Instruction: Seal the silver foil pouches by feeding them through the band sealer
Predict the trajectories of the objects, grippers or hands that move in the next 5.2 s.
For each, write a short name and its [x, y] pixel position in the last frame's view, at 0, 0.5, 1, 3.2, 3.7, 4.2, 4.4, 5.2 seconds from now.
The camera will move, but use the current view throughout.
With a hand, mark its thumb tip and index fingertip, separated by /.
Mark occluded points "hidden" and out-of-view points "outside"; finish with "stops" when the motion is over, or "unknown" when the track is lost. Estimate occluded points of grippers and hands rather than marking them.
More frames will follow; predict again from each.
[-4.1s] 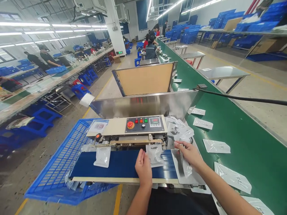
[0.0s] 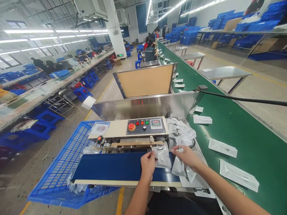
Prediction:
silver foil pouch: [161, 156] [138, 157] [138, 157] hidden hidden hidden hidden hidden
silver foil pouch: [179, 166] [172, 160] [171, 156] [91, 158] hidden hidden hidden hidden
silver foil pouch: [198, 109] [198, 109] [198, 109] [198, 109] [198, 109] [243, 160] [234, 150] [162, 154]
silver foil pouch: [202, 119] [202, 119] [202, 119] [202, 119] [216, 146] [228, 168] [221, 167] [180, 163]
silver foil pouch: [222, 148] [222, 148] [222, 148] hidden hidden [234, 178] [228, 177] [190, 171]
left hand: [154, 150]/[154, 152] [169, 156]/[172, 156] [166, 148]/[168, 155] [145, 157]/[144, 156] [151, 177]/[149, 174] [152, 177]/[150, 174] [160, 169]/[158, 166] [155, 148]/[157, 158]
right hand: [172, 150]/[174, 152] [176, 150]/[175, 148] [178, 149]/[180, 154] unknown

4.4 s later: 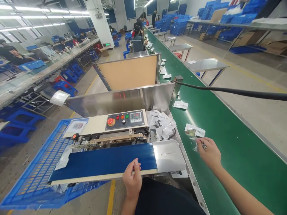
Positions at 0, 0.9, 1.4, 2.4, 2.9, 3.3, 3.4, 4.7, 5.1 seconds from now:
silver foil pouch: [193, 139] [140, 147] [117, 152] [117, 152] [117, 152] hidden hidden hidden hidden
silver foil pouch: [194, 152] [158, 153] [153, 151] [147, 149] [99, 155] [99, 155] [99, 155] [99, 155] hidden
silver foil pouch: [198, 160] [163, 160] [163, 160] [163, 160] [158, 157] [153, 155] [155, 156] [103, 152] [103, 152]
silver foil pouch: [181, 105] [181, 105] [181, 105] [181, 105] [181, 105] [181, 105] [181, 105] [181, 105] [189, 132]
silver foil pouch: [196, 130] [196, 130] [196, 130] [196, 130] [196, 130] [196, 130] [196, 130] [202, 158] [195, 145]
left hand: [138, 161]/[138, 159] [135, 142]/[137, 151] [145, 147]/[151, 150] [145, 141]/[146, 144] [133, 156]/[134, 153] [149, 148]/[152, 150] [150, 148]/[153, 150] [109, 163]/[111, 162] [119, 168]/[120, 167]
right hand: [198, 140]/[197, 140] [152, 138]/[155, 141] [155, 140]/[157, 139] [154, 141]/[159, 148] unknown

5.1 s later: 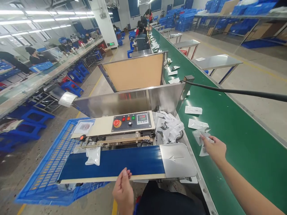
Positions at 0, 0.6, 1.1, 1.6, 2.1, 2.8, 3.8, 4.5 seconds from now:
silver foil pouch: [201, 136] [164, 156] [137, 154] [137, 154] [137, 154] [137, 154] hidden hidden
silver foil pouch: [205, 149] [182, 164] [168, 163] [160, 154] [136, 152] [136, 152] [136, 152] hidden
silver foil pouch: hidden hidden hidden hidden [163, 139] [161, 156] [114, 155] [114, 155]
silver foil pouch: hidden hidden hidden hidden hidden hidden [163, 134] [168, 167]
left hand: [126, 171]/[127, 169] [156, 144]/[158, 152] [150, 158]/[150, 155] [152, 147]/[155, 156] [136, 157]/[136, 154] [156, 149]/[159, 157] [153, 151]/[155, 148] [165, 154]/[163, 148]
right hand: [202, 135]/[205, 138] [165, 146]/[170, 147] [159, 147]/[163, 142] [165, 145]/[167, 150] [164, 137]/[166, 139] [167, 145]/[171, 154] [167, 132]/[170, 138] [175, 157]/[176, 155]

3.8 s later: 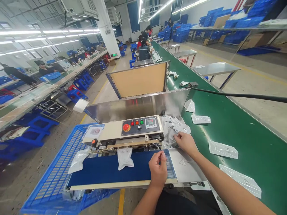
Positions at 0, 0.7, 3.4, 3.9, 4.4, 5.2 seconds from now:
silver foil pouch: [173, 136] [181, 168] [86, 159] hidden hidden hidden
silver foil pouch: hidden hidden hidden [181, 152] [160, 155] [123, 159]
left hand: [163, 153]/[164, 151] [175, 157]/[172, 151] [133, 182]/[132, 182] [171, 155]/[170, 152] [155, 146]/[157, 151] [164, 152]/[168, 155]
right hand: [175, 135]/[178, 141] [185, 159]/[186, 158] unknown

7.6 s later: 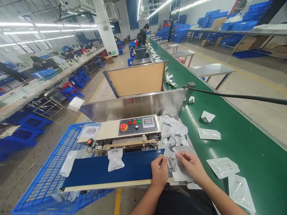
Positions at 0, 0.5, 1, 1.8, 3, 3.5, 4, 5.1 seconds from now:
silver foil pouch: [171, 156] [163, 160] [159, 154] [122, 155] [122, 155] hidden hidden hidden
silver foil pouch: [209, 134] [209, 134] [209, 134] [209, 134] [262, 193] [209, 172] [164, 154] [114, 159]
silver foil pouch: [223, 167] [223, 167] [223, 167] [223, 167] [243, 193] [205, 176] [179, 165] [170, 159]
silver foil pouch: [241, 192] hidden hidden outside [244, 201] [217, 187] [187, 173] [187, 173]
left hand: [166, 155]/[170, 164] [158, 155]/[159, 165] [154, 148]/[156, 153] [134, 157]/[134, 155] [139, 179]/[138, 176] [173, 165]/[169, 157] [158, 147]/[160, 155] [164, 153]/[168, 161]
right hand: [176, 152]/[176, 153] [172, 152]/[174, 158] [173, 143]/[179, 145] outside [236, 167]/[233, 171] [204, 161]/[202, 161] [169, 147]/[174, 150] [174, 153]/[178, 158]

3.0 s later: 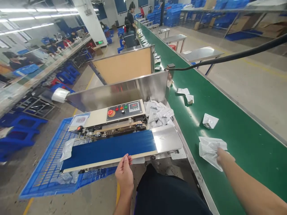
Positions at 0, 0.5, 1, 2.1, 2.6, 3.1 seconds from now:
silver foil pouch: [212, 145] [164, 129] [145, 131] [103, 143] stops
silver foil pouch: [208, 152] [182, 146] [162, 141] [153, 136] [139, 136] [115, 141]
silver foil pouch: [215, 162] [193, 154] [167, 145] [167, 145] [167, 145] [149, 135]
left hand: [127, 155]/[127, 154] [154, 140]/[152, 135] [144, 129]/[147, 136] [148, 132]/[152, 138] [132, 133]/[135, 137] [142, 134]/[149, 140]
right hand: [212, 138]/[210, 142] [179, 133]/[179, 134] [154, 128]/[159, 130] [156, 131]/[160, 135] [146, 127]/[150, 129] [149, 127]/[149, 124]

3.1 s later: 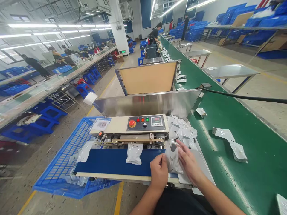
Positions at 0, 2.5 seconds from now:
silver foil pouch: [173, 157] [97, 151]
silver foil pouch: [239, 152] outside
left hand: [166, 154]/[172, 163] [135, 176]/[132, 174]
right hand: [177, 148]/[173, 142] [274, 194]/[265, 196]

